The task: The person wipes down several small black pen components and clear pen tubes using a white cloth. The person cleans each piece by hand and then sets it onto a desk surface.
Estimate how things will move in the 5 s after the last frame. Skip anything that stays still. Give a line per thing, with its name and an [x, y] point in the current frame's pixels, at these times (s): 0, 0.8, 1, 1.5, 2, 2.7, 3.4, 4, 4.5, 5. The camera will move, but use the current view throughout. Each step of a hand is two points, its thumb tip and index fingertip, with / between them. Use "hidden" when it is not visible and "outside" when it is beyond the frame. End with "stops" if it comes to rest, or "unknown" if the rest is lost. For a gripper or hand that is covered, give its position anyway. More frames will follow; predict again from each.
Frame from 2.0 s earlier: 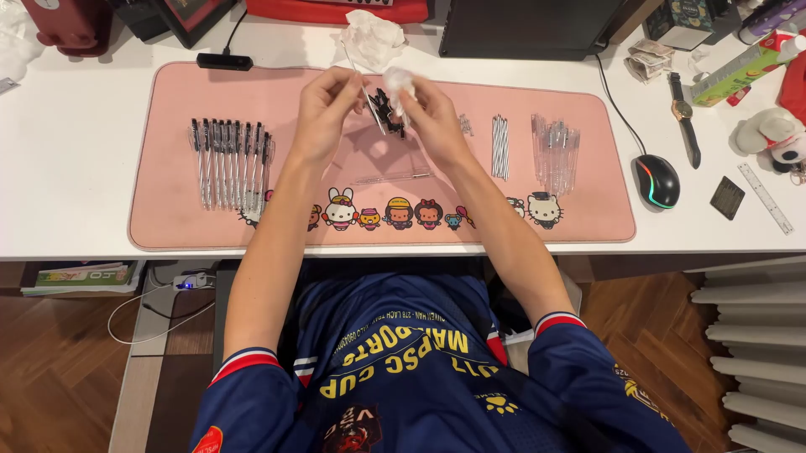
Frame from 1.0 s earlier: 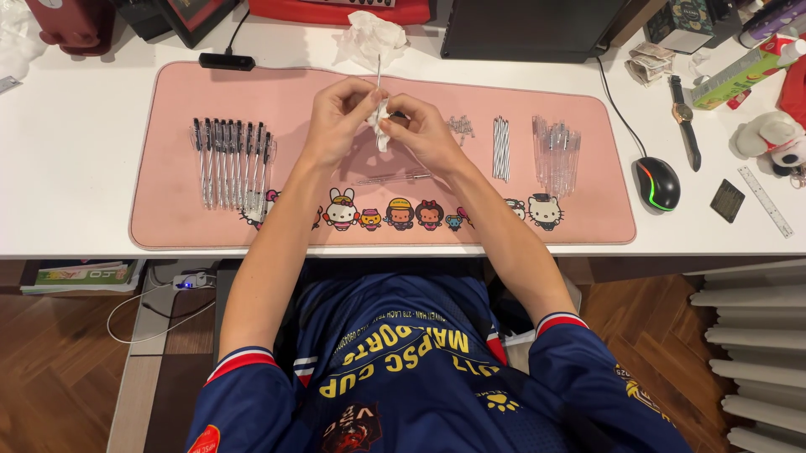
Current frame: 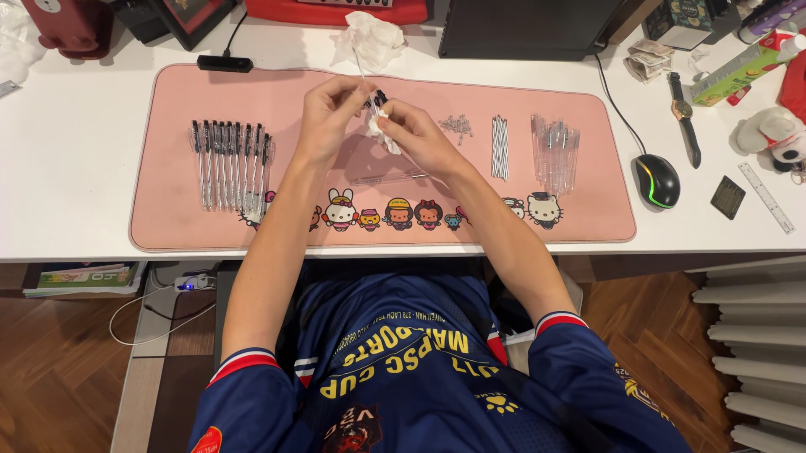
small white cloth: [383, 131] [382, 129] [385, 128] [383, 129] [381, 131] [384, 128] [384, 127] [392, 113] [398, 84] [402, 84]
thin white pen refill: [366, 86] [372, 91] [374, 88] [359, 78] [365, 79] [374, 86] [369, 86] [340, 76] [395, 103] [396, 102]
left hand: [368, 87]/[374, 87] [377, 99]/[374, 101] [384, 101]/[377, 106] [368, 87]/[364, 93] [375, 92]/[377, 97] [379, 101]/[383, 102] [378, 99]/[378, 105] [339, 71]/[341, 76] [396, 109]/[390, 119] [397, 113]/[396, 120]
right hand: [376, 119]/[379, 131] [378, 117]/[381, 129] [380, 115]/[374, 123] [379, 116]/[382, 129] [378, 121]/[378, 133] [382, 116]/[379, 129] [380, 116]/[380, 129] [393, 103]/[388, 109] [401, 92]/[403, 108] [403, 89]/[421, 111]

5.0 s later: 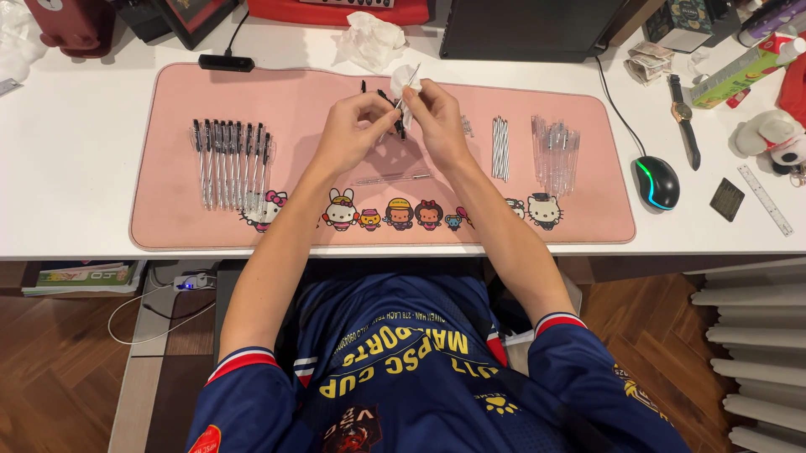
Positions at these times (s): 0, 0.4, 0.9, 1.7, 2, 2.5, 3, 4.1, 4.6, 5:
small white cloth: [404, 84] [426, 73] [456, 52] [425, 54] stops
thin white pen refill: [398, 102] [404, 103] [381, 80] [368, 78] [374, 86] [426, 100] [518, 45] [493, 74] [476, 71] [470, 74]
clear pen barrel: [393, 179] [393, 179] [393, 179] [393, 179] [393, 179] [393, 179] [395, 177] [397, 107] [394, 112] [398, 115]
left hand: [398, 113]/[397, 120] [397, 114]/[396, 125] [376, 94]/[378, 101] [376, 89]/[373, 92] [384, 97]/[384, 102] [393, 115]/[393, 116] [393, 183]/[376, 174] [387, 113]/[386, 120] [385, 117]/[387, 123] [388, 120]/[390, 129]
right hand: [405, 89]/[422, 111] [428, 77]/[422, 86] [455, 58]/[457, 39] [412, 80]/[412, 81] [388, 112]/[402, 111] [433, 87]/[423, 82] [510, 52]/[508, 41] [517, 53]/[527, 42] [518, 53]/[523, 54] [510, 53]/[517, 57]

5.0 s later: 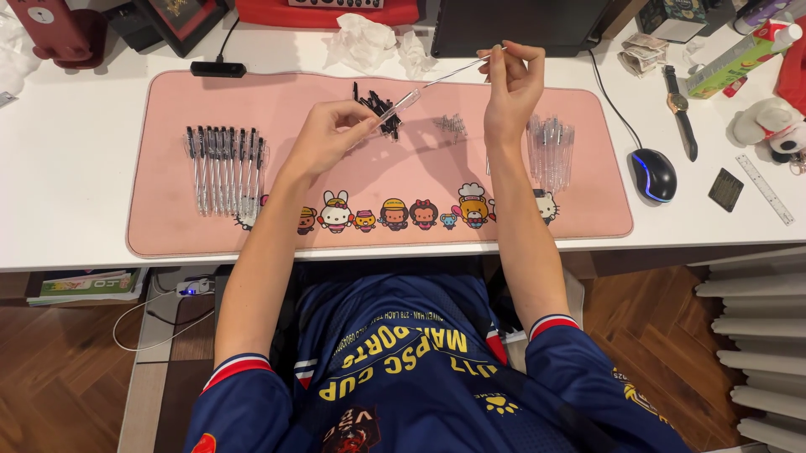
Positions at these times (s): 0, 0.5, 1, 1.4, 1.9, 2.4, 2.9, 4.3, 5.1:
thin white pen refill: [458, 70] [449, 75] [429, 89] [410, 98] [391, 103] [381, 109] [386, 120] [393, 84] [376, 94]
clear pen barrel: [387, 115] [385, 117] [387, 118] [385, 117] [380, 112] [379, 112] [386, 120] [393, 84] [376, 94]
left hand: [378, 120]/[380, 129] [378, 122]/[381, 132] [378, 122]/[381, 132] [378, 120]/[378, 132] [375, 115]/[377, 124] [372, 115]/[377, 121] [379, 124]/[388, 135] [352, 92]/[352, 90] [331, 77]/[334, 86]
right hand: [497, 49]/[505, 52] [484, 54]/[492, 54] [465, 61]/[474, 62] [440, 72]/[445, 72] [427, 80]/[424, 74] [417, 87]/[407, 77] [413, 91]/[409, 78] [443, 70]/[439, 73] [419, 96]/[423, 98]

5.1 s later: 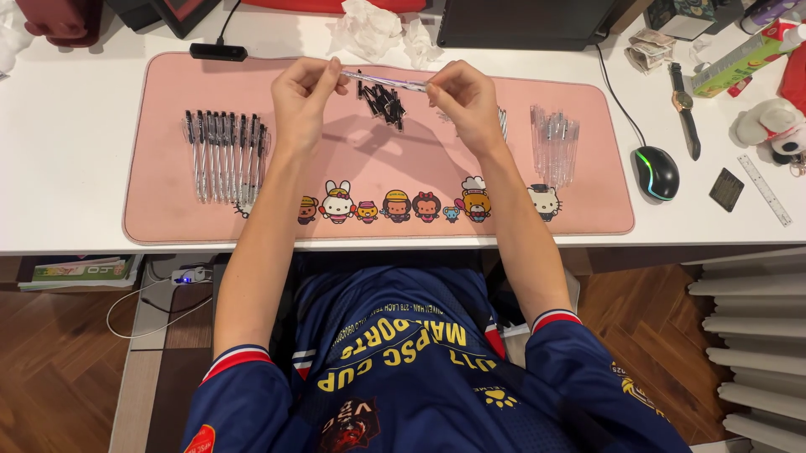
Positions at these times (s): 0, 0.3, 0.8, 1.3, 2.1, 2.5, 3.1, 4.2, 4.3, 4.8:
small white cloth: [419, 43] [419, 43] [419, 43] [419, 43] [412, 41] [411, 26] [379, 46] [344, 36] [344, 36] [329, 36]
thin white pen refill: [384, 82] [407, 90] [396, 129] [395, 169] [391, 175] stops
clear pen barrel: [384, 82] [407, 90] [396, 129] [395, 169] [391, 175] stops
left hand: [338, 63]/[340, 73] [371, 105]/[374, 103] [364, 139]/[366, 127] [361, 176]/[363, 170] [370, 160]/[365, 164] [371, 110]/[370, 121] [376, 53]/[378, 58] [344, 49]/[333, 42] [343, 49]/[334, 42] [332, 45]/[322, 39]
right hand: [427, 86]/[431, 88] [446, 67]/[445, 72] [433, 119]/[435, 117] [428, 173]/[431, 166] [408, 58]/[412, 21] [419, 38]/[418, 36] [418, 55]/[412, 50] [411, 105]/[413, 107] [411, 106]/[411, 108] [371, 85]/[369, 84]

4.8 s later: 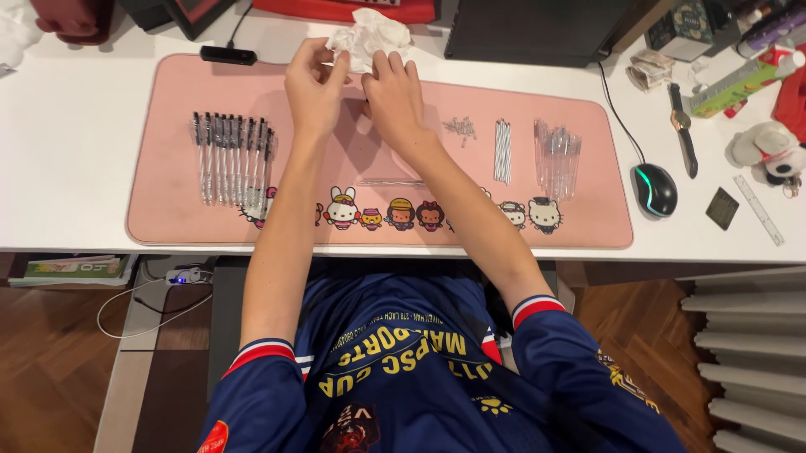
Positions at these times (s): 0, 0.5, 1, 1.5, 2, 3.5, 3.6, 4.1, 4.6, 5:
small white cloth: [345, 44] [343, 45] [339, 41] [388, 82] [406, 85] [401, 85] [399, 82] [397, 84] [405, 93] [404, 95]
black pen cap: [368, 84] [364, 79] [360, 73] [395, 75] [396, 74] [392, 78] [411, 86] [442, 58] [434, 89] [431, 93]
left hand: [346, 52]/[336, 47] [345, 52]/[338, 47] [337, 46]/[333, 38] [384, 82]/[388, 63] [399, 86]/[398, 92] [396, 84]/[396, 79] [394, 83]/[392, 81] [396, 85]/[394, 83] [405, 96]/[404, 90] [408, 102]/[406, 100]
right hand: [380, 92]/[378, 92] [362, 104]/[364, 93] [371, 79]/[373, 88] [405, 91]/[408, 88] [411, 91]/[416, 98] [416, 89]/[414, 93] [420, 85]/[417, 90] [438, 78]/[431, 81] [416, 93]/[419, 90] [418, 87]/[411, 115]

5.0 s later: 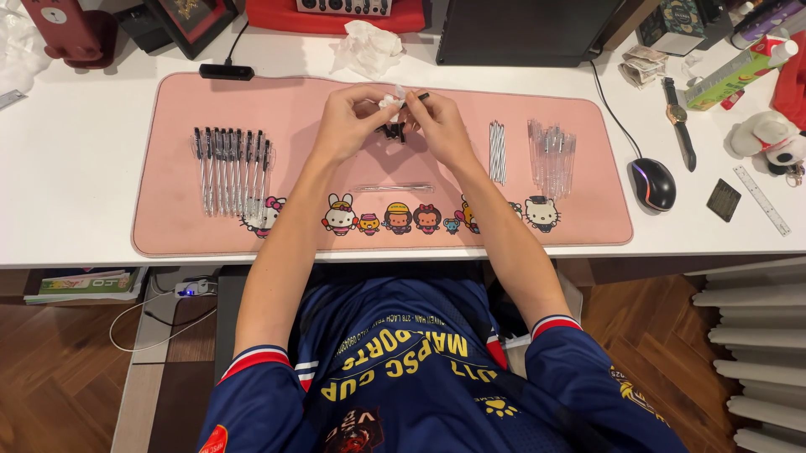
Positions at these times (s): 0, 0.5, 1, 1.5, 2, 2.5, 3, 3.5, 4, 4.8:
small white cloth: [393, 101] [391, 98] [392, 100] [391, 102] [390, 100] [394, 94] [372, 86] [392, 93] [392, 97] [332, 76]
black pen cap: [419, 98] [409, 99] [404, 104] [405, 106] [404, 104] [404, 100] [413, 85] [389, 90] [398, 99] [434, 81]
left hand: [397, 108]/[396, 106] [396, 106]/[396, 89] [400, 107]/[394, 110] [400, 105]/[394, 99] [399, 104]/[391, 109] [390, 96]/[389, 97] [368, 76]/[362, 84] [388, 98]/[394, 83] [388, 92]/[386, 97] [320, 91]/[319, 75]
right hand: [407, 93]/[402, 120] [407, 99]/[400, 95] [403, 101]/[408, 113] [406, 95]/[410, 113] [408, 93]/[406, 110] [414, 88]/[413, 99] [421, 90]/[423, 94] [405, 99]/[405, 103] [403, 100]/[407, 108] [444, 81]/[446, 81]

